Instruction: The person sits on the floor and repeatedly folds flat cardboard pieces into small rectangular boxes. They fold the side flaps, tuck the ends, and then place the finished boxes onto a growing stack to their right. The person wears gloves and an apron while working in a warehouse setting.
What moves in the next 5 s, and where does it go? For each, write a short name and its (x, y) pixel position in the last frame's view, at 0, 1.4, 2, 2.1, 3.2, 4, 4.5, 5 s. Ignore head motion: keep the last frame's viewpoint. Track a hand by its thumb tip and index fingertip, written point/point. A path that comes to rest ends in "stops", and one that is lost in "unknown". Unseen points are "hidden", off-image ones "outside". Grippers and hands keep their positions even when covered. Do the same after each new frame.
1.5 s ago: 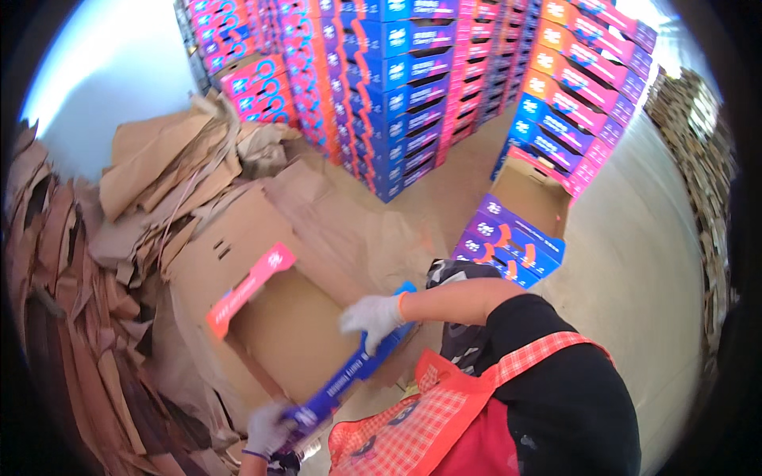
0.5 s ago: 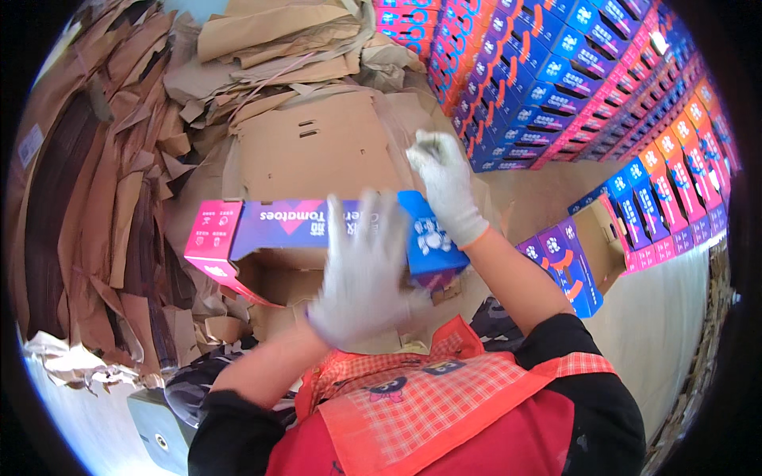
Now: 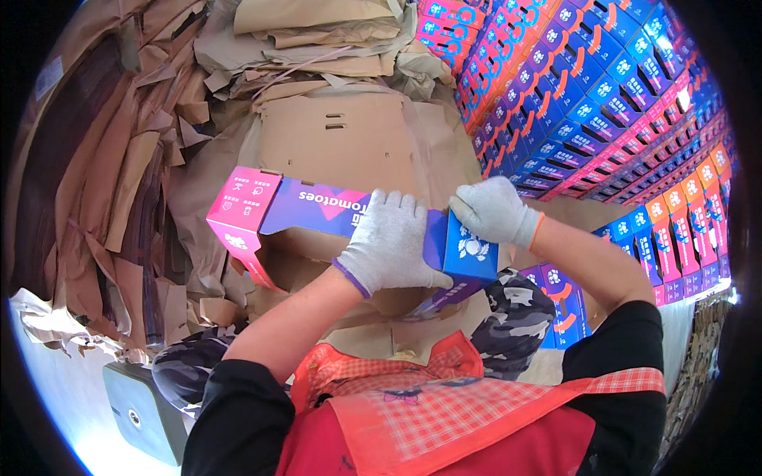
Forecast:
colorful cardboard cherry tomato box: (351, 244) (447, 201) (408, 207) (400, 204) (619, 257) (607, 279) stops
colorful cardboard cherry tomato box: (337, 155) (337, 155) (337, 155) (337, 155) (337, 155) (337, 155) (352, 199) (343, 207)
left hand: (438, 282)/(414, 219) (465, 310)/(446, 240) (433, 315)/(408, 264) (420, 316)/(402, 270) (524, 339)/(540, 331) (536, 332)/(553, 322) (292, 257)/(268, 239) (263, 233)/(270, 233)
right hand: (447, 205)/(464, 209) (447, 268)/(455, 242) (359, 241)/(355, 229) (352, 232)/(348, 222) (596, 315)/(616, 284) (589, 312)/(604, 293) (432, 219)/(442, 212) (448, 217)/(443, 219)

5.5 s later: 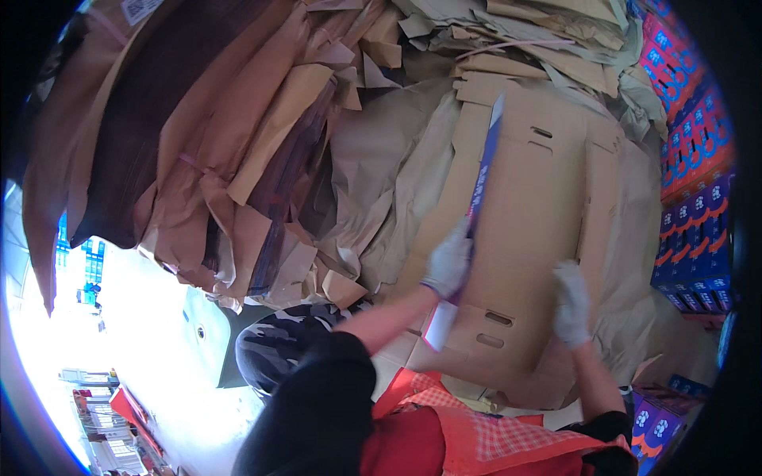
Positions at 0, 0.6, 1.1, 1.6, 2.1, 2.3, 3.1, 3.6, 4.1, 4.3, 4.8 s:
colorful cardboard cherry tomato box: (524, 232) (480, 379) (500, 336) (578, 381) (544, 436) (541, 403) (494, 350) (566, 368) hidden hidden (582, 407)
left hand: (474, 257)/(468, 225) (478, 340)/(460, 328) (457, 320)/(461, 288) (476, 322)/(482, 323) (521, 420)/(571, 382) (555, 375)/(584, 288) (581, 353)/(596, 242) (401, 424)/(413, 352) (571, 419)/(609, 362) (574, 421)/(589, 340) (550, 409)/(535, 315)
right hand: (553, 296)/(556, 274) (581, 357)/(584, 344) (563, 341)/(570, 311) (638, 345)/(654, 289) (619, 274)/(647, 246) (618, 301)/(658, 275) (592, 285)/(597, 259) (616, 301)/(605, 292) (604, 378)/(629, 355) (577, 385)/(602, 373) (607, 237)/(611, 211)

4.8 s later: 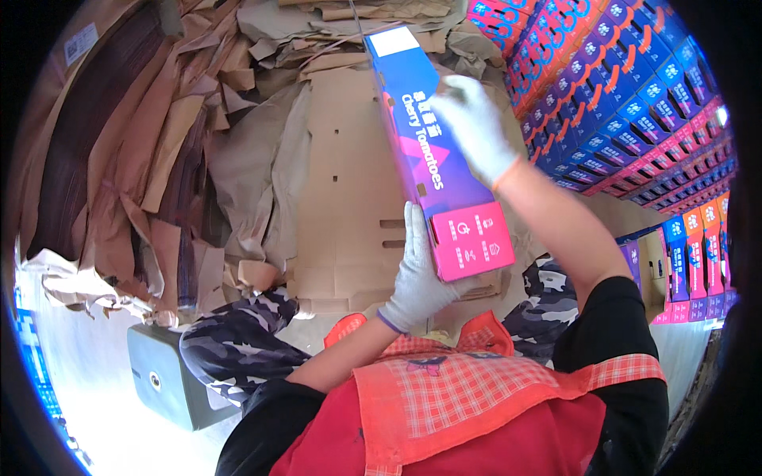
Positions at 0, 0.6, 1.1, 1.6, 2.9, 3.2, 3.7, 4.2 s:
colorful cardboard cherry tomato box: (429, 155) (412, 207) (416, 207) (398, 224) (389, 214) (384, 224) (410, 197) (486, 182)
left hand: (479, 275)/(412, 204) (315, 209)/(334, 186) (369, 233)/(347, 229) (338, 291)/(353, 270) (472, 264)/(456, 194) (479, 274)/(459, 204) (381, 342)/(380, 261) (510, 294)/(523, 232)
right hand: (424, 113)/(425, 101) (483, 214)/(475, 211) (473, 223)/(481, 211) (468, 281)/(462, 243) (502, 181)/(509, 184) (461, 170)/(468, 166) (466, 176)/(462, 140) (547, 189)/(541, 176)

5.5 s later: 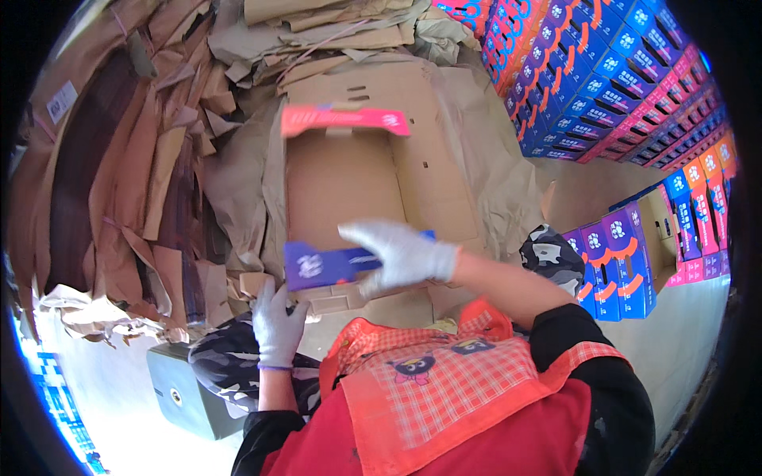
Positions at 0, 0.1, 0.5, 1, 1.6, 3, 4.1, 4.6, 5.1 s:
colorful cardboard cherry tomato box: (345, 196) (343, 199) (540, 170) (676, 239) (660, 237) stops
colorful cardboard cherry tomato box: (423, 173) (423, 173) (423, 173) (423, 173) (382, 161) (361, 151) (392, 171) (351, 167) (323, 166)
left hand: (306, 305)/(290, 287) (319, 312)/(303, 290) (457, 315)/(466, 294) (524, 303)/(534, 293) (351, 230)/(334, 202) (317, 249)/(315, 242) (329, 254)/(333, 240) (431, 317)/(425, 269) (429, 234)/(404, 172)
right hand: (366, 291)/(347, 231) (373, 287)/(350, 251) (519, 262)/(531, 209) (662, 272)/(673, 248) (496, 246)/(487, 234) (449, 221)/(437, 216) (469, 182)/(462, 164) (410, 157)/(416, 118) (460, 162)/(471, 158)

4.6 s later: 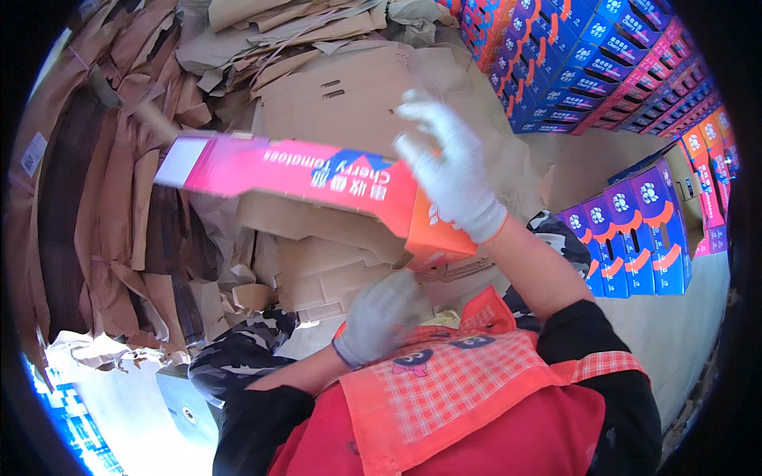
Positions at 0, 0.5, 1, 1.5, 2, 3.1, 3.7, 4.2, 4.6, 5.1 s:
colorful cardboard cherry tomato box: (321, 190) (309, 188) (300, 209) (346, 185) (401, 138) (327, 150) (386, 170) (369, 252) (365, 198) (345, 198)
left hand: (432, 327)/(422, 277) (422, 241)/(389, 175) (343, 155)/(312, 115) (351, 344)/(265, 272) (489, 258)/(444, 186) (439, 294)/(439, 261) (344, 208)/(330, 207) (331, 394)/(363, 349) (306, 244)/(298, 236) (415, 268)/(421, 268)
right hand: (391, 162)/(393, 117) (450, 158)/(462, 152) (354, 166)/(356, 136) (442, 168)/(435, 172) (462, 209)/(468, 181) (411, 148)/(414, 149) (437, 208)/(437, 186) (489, 333)/(469, 316) (433, 205)/(442, 185) (427, 219)/(373, 161)

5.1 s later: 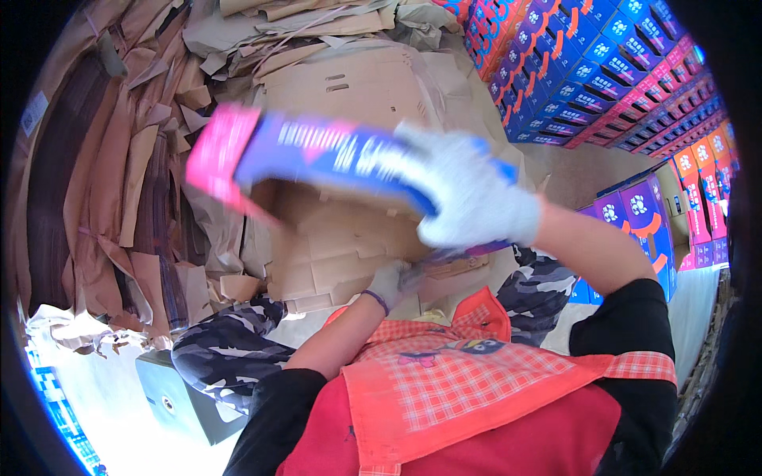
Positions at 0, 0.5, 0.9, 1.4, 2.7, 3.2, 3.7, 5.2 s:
colorful cardboard cherry tomato box: (351, 184) (333, 218) (324, 209) (333, 220) (458, 162) (445, 158) (351, 185) (689, 217)
left hand: (406, 265)/(412, 266) (431, 239)/(403, 161) (435, 226)/(401, 162) (438, 234)/(403, 168) (507, 270)/(461, 190) (491, 276)/(463, 211) (340, 304)/(320, 271) (486, 254)/(495, 236)
right hand: (431, 210)/(385, 149) (450, 147)/(460, 120) (439, 130)/(455, 130) (399, 141)/(406, 137) (488, 234)/(500, 211) (402, 210)/(410, 201) (378, 275)/(361, 234) (671, 245)/(685, 229)

